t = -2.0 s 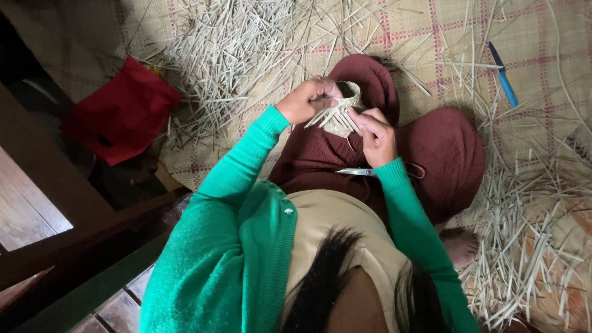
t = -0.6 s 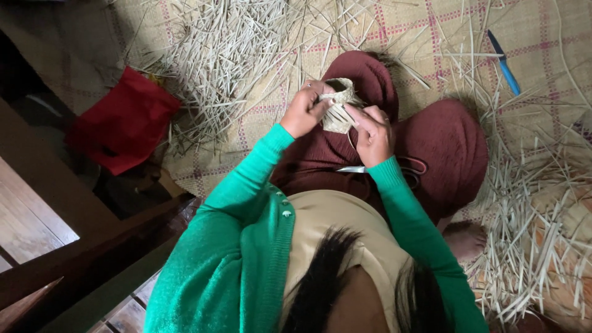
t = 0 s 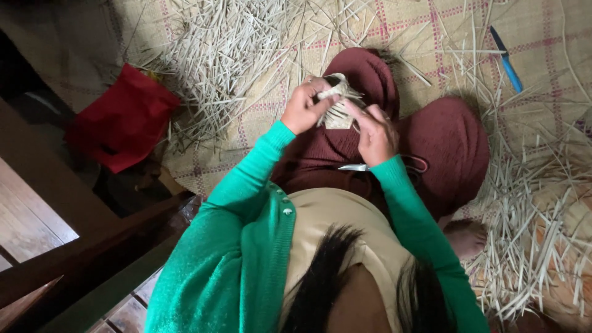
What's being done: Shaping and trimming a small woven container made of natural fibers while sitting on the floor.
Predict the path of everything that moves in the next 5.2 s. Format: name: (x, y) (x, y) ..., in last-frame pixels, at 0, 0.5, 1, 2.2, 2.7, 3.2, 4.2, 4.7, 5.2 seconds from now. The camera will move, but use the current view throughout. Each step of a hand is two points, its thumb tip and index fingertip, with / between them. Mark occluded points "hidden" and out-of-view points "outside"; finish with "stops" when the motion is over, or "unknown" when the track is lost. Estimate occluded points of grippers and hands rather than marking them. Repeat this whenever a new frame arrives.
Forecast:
small woven fiber container: (338, 102) (340, 102) (337, 103) (340, 104) (340, 106) (340, 109) (338, 106) (346, 135) (349, 122)
left hand: (335, 98)/(333, 98) (337, 97)/(333, 102) (336, 110)/(330, 103) (341, 115)/(337, 105) (333, 110)/(332, 105) (333, 115)/(332, 113) (335, 107)/(335, 106) (351, 128)/(352, 126) (359, 111)/(363, 104)
right hand: (362, 120)/(343, 103) (353, 114)/(358, 117) (344, 114)/(351, 110) (348, 110)/(352, 109) (350, 117)/(357, 115) (349, 120)/(348, 120) (350, 112)/(357, 107) (368, 128)/(361, 122) (380, 116)/(366, 111)

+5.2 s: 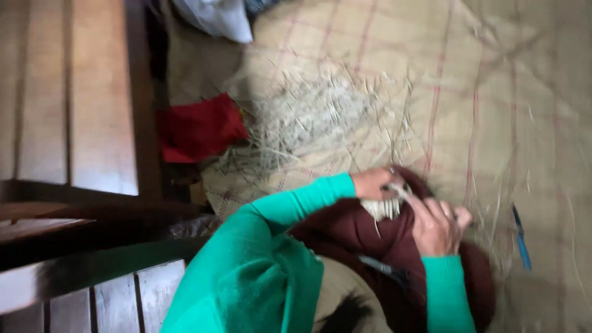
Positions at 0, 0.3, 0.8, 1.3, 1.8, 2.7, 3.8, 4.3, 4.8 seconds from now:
small woven fiber container: (387, 201) (397, 191) (396, 194) (392, 189) (393, 197) (401, 188) (399, 189) (400, 194) (394, 188)
dark-handled weaving awl: hidden hidden (460, 203) (456, 193) (460, 190) (468, 185) (459, 194) (474, 192) (436, 208)
left hand: (395, 195)/(399, 191) (395, 187)/(404, 184) (395, 189)/(392, 190) (389, 185)/(393, 185) (398, 195)/(399, 194) (400, 193)/(406, 182) (396, 193)/(400, 183) (400, 201)/(405, 192) (390, 193)/(393, 184)
right hand: (419, 207)/(409, 198) (423, 190)/(417, 193) (419, 191)/(414, 196) (404, 181)/(411, 191) (408, 190)/(408, 190) (420, 180)/(425, 188) (411, 184)/(415, 187) (405, 194)/(419, 194) (409, 205)/(414, 202)

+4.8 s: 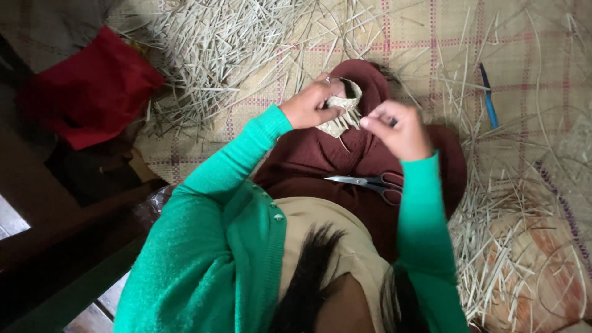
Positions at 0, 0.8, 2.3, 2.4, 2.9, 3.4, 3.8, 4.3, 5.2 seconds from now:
dark-handled weaving awl: (391, 121) (364, 127) (359, 118) (360, 117) (378, 130) (399, 144) hidden hidden hidden
left hand: (340, 115)/(341, 102) (344, 115)/(340, 107) (333, 101)/(331, 102) (334, 100)/(331, 101) (326, 99)/(339, 98) (330, 105)/(328, 107) (329, 105)/(328, 105) (330, 99)/(328, 94) (329, 97)/(331, 100)
right hand: (361, 125)/(367, 119) (343, 123)/(349, 122) (343, 112)/(344, 115) (344, 113)/(346, 114) (354, 121)/(344, 113) (357, 119)/(345, 109) (347, 115)/(336, 107) (348, 114)/(339, 101) (350, 112)/(342, 105)

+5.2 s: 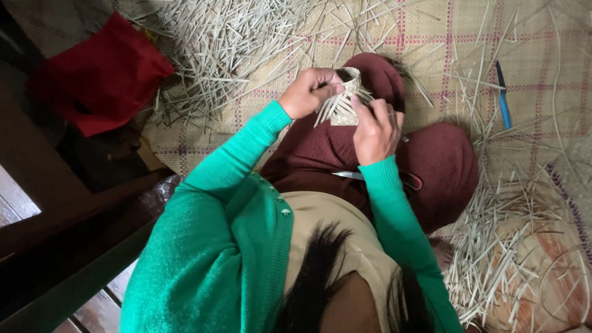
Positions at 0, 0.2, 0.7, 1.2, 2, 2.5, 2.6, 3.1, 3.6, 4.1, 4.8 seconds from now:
small woven fiber container: (346, 96) (345, 99) (345, 99) (347, 98) (348, 97) (349, 95) (349, 96) (348, 94) (337, 88) (343, 96) (341, 98)
left hand: (338, 91)/(341, 94) (340, 92)/(341, 98) (337, 89)/(346, 75) (333, 96)/(347, 96) (345, 102)/(347, 102) (342, 86)/(337, 82) (340, 91)/(336, 87) (341, 89)/(338, 83) (307, 78)/(308, 76) (331, 91)/(329, 86) (335, 95)/(335, 90)
right hand: (360, 107)/(352, 99) (359, 107)/(350, 103) (360, 110)/(358, 102) (364, 106)/(360, 106) (364, 106)/(360, 104) (363, 106)/(359, 105) (362, 107)/(358, 106) (359, 109)/(355, 107) (332, 121)/(332, 101) (350, 107)/(352, 105) (354, 107)/(357, 107)

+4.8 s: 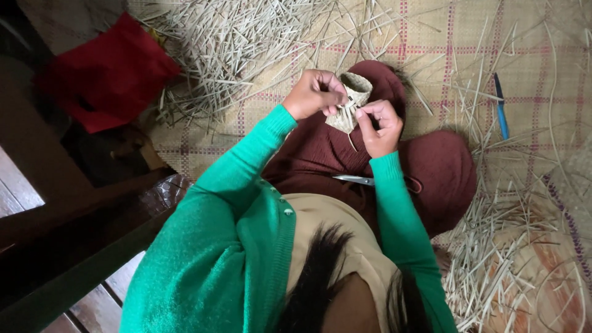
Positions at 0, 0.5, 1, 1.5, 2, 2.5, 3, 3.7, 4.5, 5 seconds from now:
left hand: (343, 99)/(343, 95) (343, 100)/(346, 97) (344, 106)/(348, 90) (340, 106)/(353, 88) (347, 99)/(358, 92) (345, 103)/(355, 88) (353, 105)/(347, 102) (349, 101)/(350, 91) (359, 110)/(360, 93) (353, 108)/(358, 94)
right hand: (360, 112)/(364, 111) (360, 112)/(363, 113) (361, 116)/(363, 113) (364, 118)/(364, 108) (366, 121)/(366, 110) (366, 120)/(368, 110) (365, 118)/(364, 112) (364, 127)/(362, 112) (372, 129)/(362, 111) (372, 130)/(364, 116)

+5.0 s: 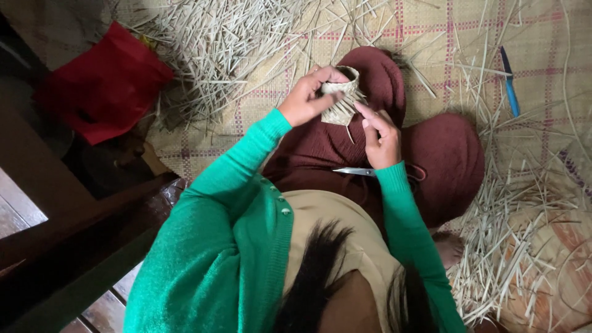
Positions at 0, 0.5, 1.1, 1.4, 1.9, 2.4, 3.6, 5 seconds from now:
dark-handled weaving awl: hidden (380, 119) (391, 120) hidden hidden hidden (367, 120) (365, 119)
left hand: (343, 98)/(347, 83) (341, 94)/(353, 77) (342, 90)/(351, 75) (341, 88)/(350, 87) (343, 94)/(345, 93) stops
right hand: (365, 120)/(355, 106) (360, 112)/(366, 102) (381, 115)/(378, 109) (362, 115)/(349, 103) (363, 120)/(353, 107) (357, 119)/(348, 102) (351, 111)/(348, 107) (356, 109)/(354, 109)

